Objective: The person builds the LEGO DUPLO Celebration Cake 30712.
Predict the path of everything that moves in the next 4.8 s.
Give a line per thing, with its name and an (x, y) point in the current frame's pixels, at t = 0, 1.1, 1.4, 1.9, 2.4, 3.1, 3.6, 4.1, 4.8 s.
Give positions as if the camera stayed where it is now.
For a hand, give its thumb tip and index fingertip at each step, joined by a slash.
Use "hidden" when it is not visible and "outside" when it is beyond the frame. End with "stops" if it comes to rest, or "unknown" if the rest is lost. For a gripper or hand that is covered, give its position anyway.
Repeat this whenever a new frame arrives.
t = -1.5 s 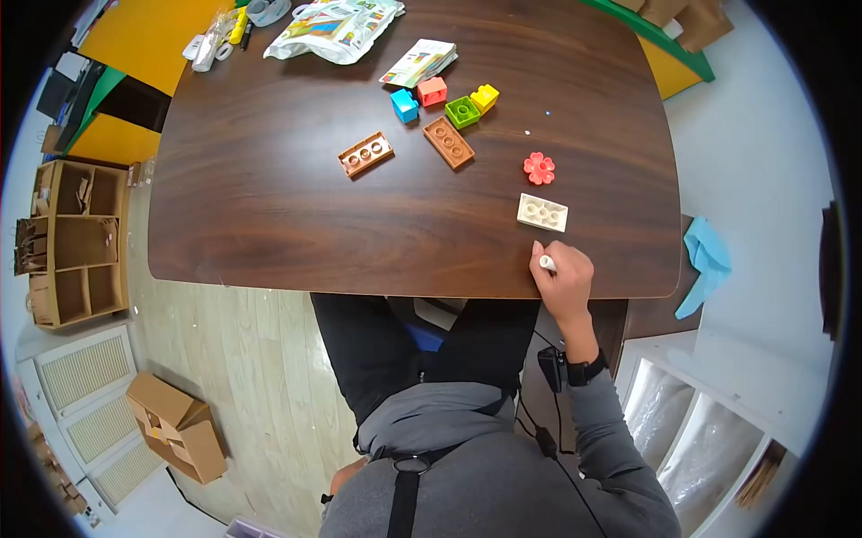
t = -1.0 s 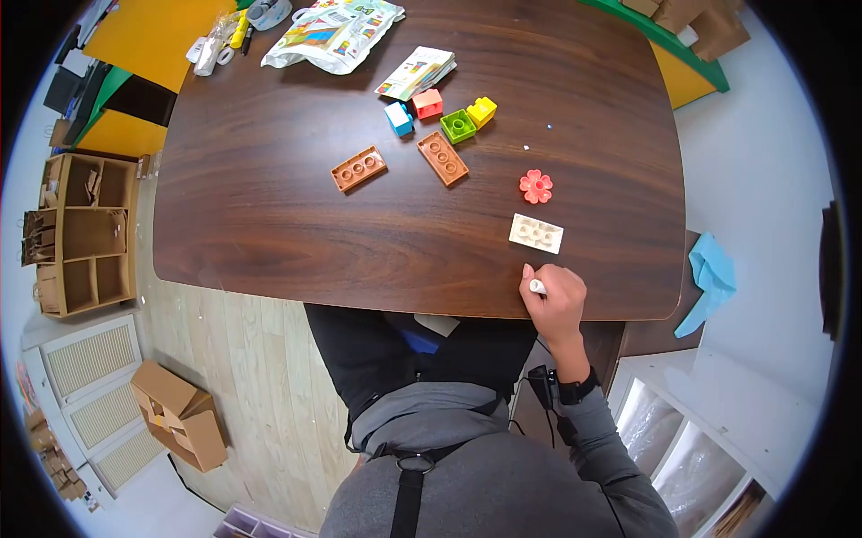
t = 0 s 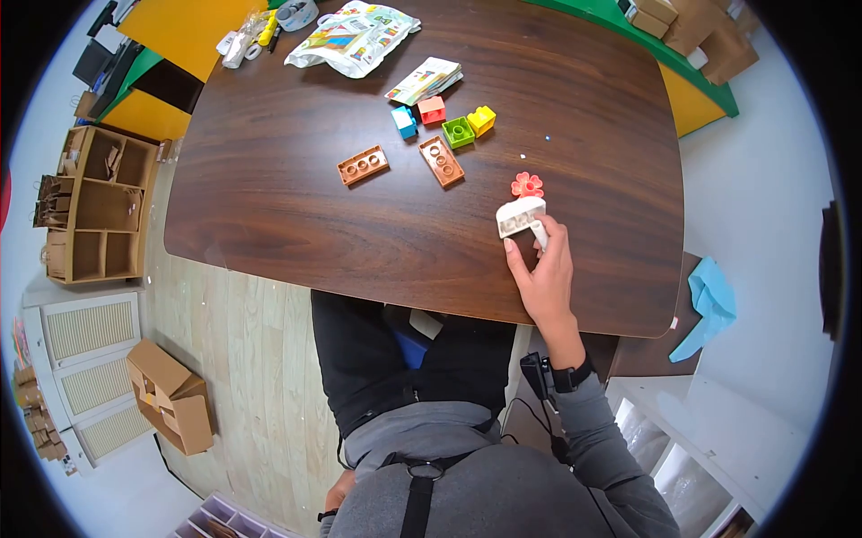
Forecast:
white toy candle with yellow flame: (539, 233) (544, 227) (544, 228) (546, 227) (544, 224) (488, 187) (447, 156) (443, 168) (431, 136)
white rounded brick: (520, 217) (501, 193) (501, 193) (501, 193) (501, 193) (487, 191) (470, 173) (463, 189) (454, 156)
coral flower piece: (527, 186) (527, 186) (527, 186) (527, 186) (527, 186) (527, 186) (527, 186) (527, 186) (540, 157)
brown 2x4 plate: (440, 161) (440, 161) (440, 161) (440, 161) (440, 161) (440, 161) (440, 161) (440, 161) (419, 155)
DUPLO packaging bag: (354, 39) (354, 39) (354, 39) (354, 39) (354, 39) (354, 39) (303, 67) (251, 133) (251, 133)
left hand: (372, 476)/(359, 458) (375, 454)/(367, 439) (365, 461)/(359, 447) (356, 457)/(349, 445) (323, 433)/(319, 419) (296, 92)/(287, 32) (328, 104)/(313, 75) (342, 215)/(332, 141) (430, 88)/(419, 47)
right hand: (509, 240)/(538, 212) (523, 227)/(535, 211) (522, 226)/(535, 209) (525, 223)/(537, 207) (523, 222)/(538, 207) (488, 188)/(502, 162) (427, 183)/(468, 127) (390, 232)/(437, 166) (432, 164)/(458, 109)

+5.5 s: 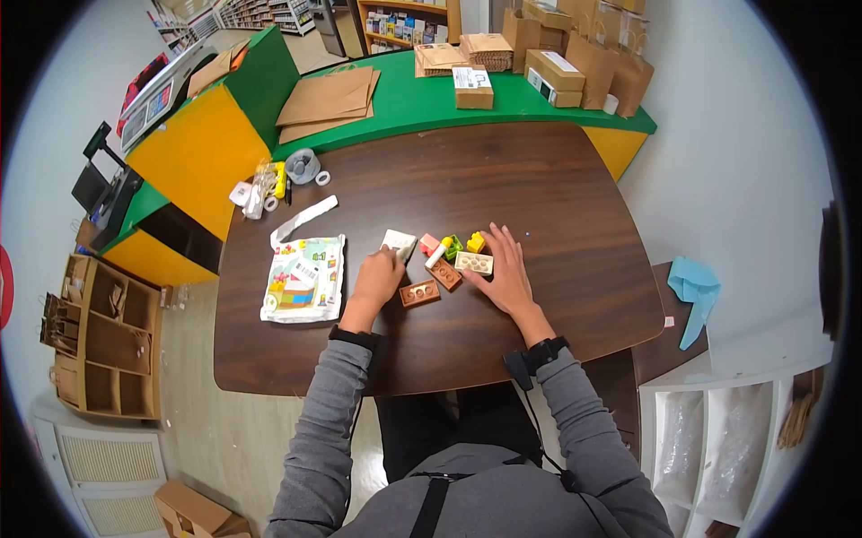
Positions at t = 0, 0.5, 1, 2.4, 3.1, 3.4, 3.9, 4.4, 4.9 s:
paper instruction leaflet: (397, 246) (413, 311) (435, 344) (414, 366) (393, 363) (396, 364) (405, 369) (414, 362) (416, 361)
left hand: (400, 255)/(395, 255) (388, 330)/(404, 326) (405, 356)/(412, 341) (382, 360)/(388, 347) (359, 359)/(362, 345) (363, 360)/(365, 347) (373, 359)/(374, 345) (389, 361)/(382, 344) (409, 367)/(392, 347)
right hand: (464, 270)/(482, 231) (492, 272)/(511, 244) (469, 372)/(468, 349) (449, 390)/(449, 370) (447, 391)/(442, 370) (450, 389)/(444, 367) (455, 381)/(451, 370) (456, 377)/(457, 368) (458, 376)/(459, 366)

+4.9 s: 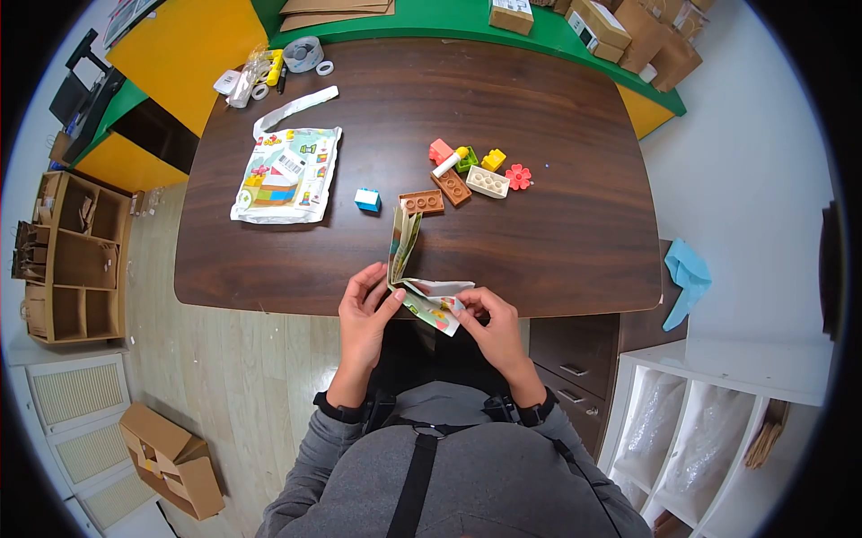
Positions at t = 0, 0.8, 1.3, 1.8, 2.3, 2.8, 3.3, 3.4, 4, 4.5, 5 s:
paper instruction leaflet: (407, 282) (410, 281) (418, 270) (419, 270) (419, 274) (409, 282) (423, 294) (425, 291) (543, 315) (725, 304) (487, 146)
left hand: (401, 289)/(383, 262) (399, 289)/(361, 256) (394, 292)/(353, 256) (395, 294)/(363, 261) (377, 295)/(371, 267) (385, 346)/(356, 296) (382, 337)/(392, 329) (381, 334)/(392, 329) (542, 324)/(590, 332) unknown
right hand: (455, 307)/(458, 296) (468, 295)/(471, 291) (482, 288)/(480, 287) (482, 291)/(483, 289) (445, 349)/(439, 339) (446, 363)/(436, 354) (470, 366)/(466, 345) (495, 353)/(497, 327) (540, 328)/(549, 298) (522, 324)/(562, 279) (559, 307)/(558, 290)

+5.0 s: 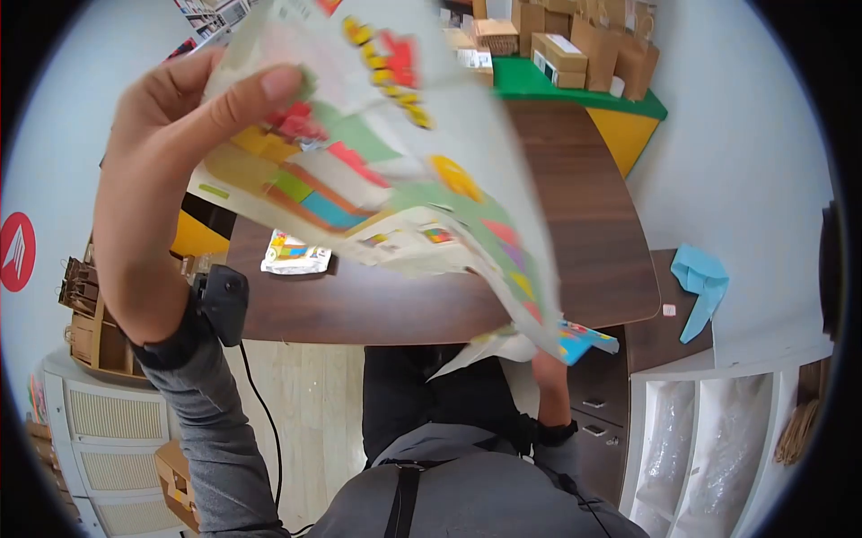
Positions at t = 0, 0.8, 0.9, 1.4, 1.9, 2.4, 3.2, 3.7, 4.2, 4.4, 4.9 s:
paper instruction leaflet: (404, 188) (436, 302) (434, 302) (430, 304) (433, 304) (432, 213) (456, 151) stops
left hand: (287, 76)/(298, 74) (323, 267)/(327, 275) (323, 274)/(326, 281) (315, 289)/(314, 287) (329, 295)/(329, 298) (310, 167)/(316, 170) (370, 189)/(357, 184) (427, 182)/(416, 188) (394, 202)/(395, 172) (390, 201)/(395, 169) (502, 175)/(487, 152)
right hand: (533, 326)/(532, 310) (548, 306)/(551, 296) (545, 307)/(549, 297) (535, 305)/(541, 296) (544, 287)/(547, 290) (551, 156)/(557, 160) (528, 197)/(554, 178) (529, 195)/(553, 179) unknown

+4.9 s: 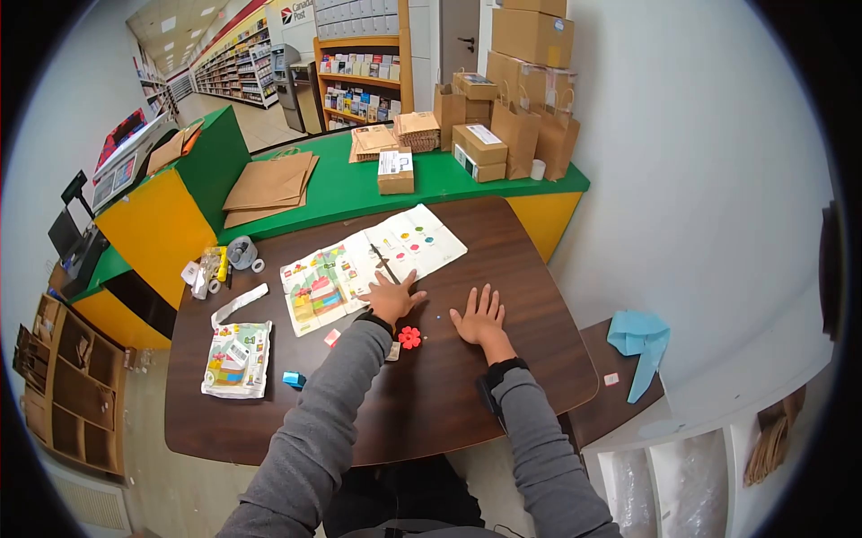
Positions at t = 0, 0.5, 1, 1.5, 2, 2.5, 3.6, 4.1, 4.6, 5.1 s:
white toy candle with yellow flame: (347, 341) (347, 341) (347, 341) (378, 331) (383, 272) stops
white rounded brick: (393, 351) (393, 351) (393, 351) (395, 345) (406, 346) (406, 346) (406, 346) (396, 332) (382, 334) (382, 334)
coral flower piece: (409, 338) (409, 338) (409, 338) (409, 338) (409, 338) (409, 338) (409, 338) (409, 315) (424, 309) (424, 309)
yellow square brick: (386, 329) (386, 329) (386, 329) (393, 322) (387, 319) (374, 318) (330, 400) (348, 359) stops
coral square brick: (333, 338) (333, 338) (333, 338) (354, 330) (355, 322) stops
blue square brick: (294, 379) (294, 379) (294, 379) (318, 366) (319, 362) (320, 358) (321, 350) (318, 347) (320, 350) (308, 348)
brown 2x4 plate: (336, 375) (339, 375) (343, 375) (355, 373) (367, 371) (367, 371) (367, 371) (397, 351) (389, 343) (366, 378)
brown 2x4 plate: (358, 360) (358, 360) (358, 360) (380, 354) (382, 350) (382, 350) (382, 350) (387, 335) (386, 322) (377, 324)
paper instruction leaflet: (373, 266) (363, 276) stops
left hand: (425, 290)/(410, 267) (402, 313)/(394, 297) (350, 357)/(322, 326) (391, 379)/(369, 337) (363, 356)/(328, 308) (330, 372)/(333, 342) (326, 356)/(321, 339) (322, 353)/(320, 326) (318, 360)/(323, 339) (313, 351)/(312, 337)

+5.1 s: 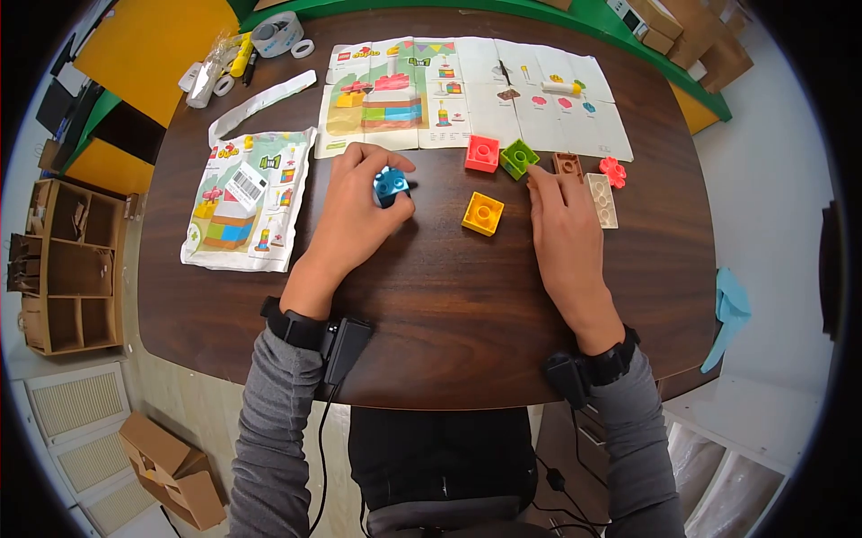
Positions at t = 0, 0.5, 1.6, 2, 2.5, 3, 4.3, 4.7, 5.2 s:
green square brick: (519, 159) (516, 157) (512, 161) (525, 159) (516, 176) (516, 176) (516, 176) (516, 176) (529, 169)
blue square brick: (391, 184) (384, 177) (395, 185) (414, 185) stops
brown 2x4 plate: (497, 259) (443, 327) (454, 316) stops
brown 2x4 plate: (567, 169) (567, 169) (567, 169) (567, 169) hidden hidden (452, 353) (473, 336) (473, 336)
left hand: (399, 191)/(403, 164) (398, 180)/(397, 156) (418, 198)/(421, 154) (418, 201)/(429, 156) (427, 204)/(429, 162) (418, 204)/(412, 149) (414, 198)/(412, 156) (416, 199)/(412, 138) (419, 201)/(401, 128)
right hand: (538, 199)/(534, 173) (437, 313)/(409, 284) (507, 194)/(505, 142) (515, 184)/(518, 152) (541, 171)/(553, 138) (559, 168)/(568, 143) (428, 374)/(414, 338) (498, 213)/(501, 198) (518, 185)/(532, 142)

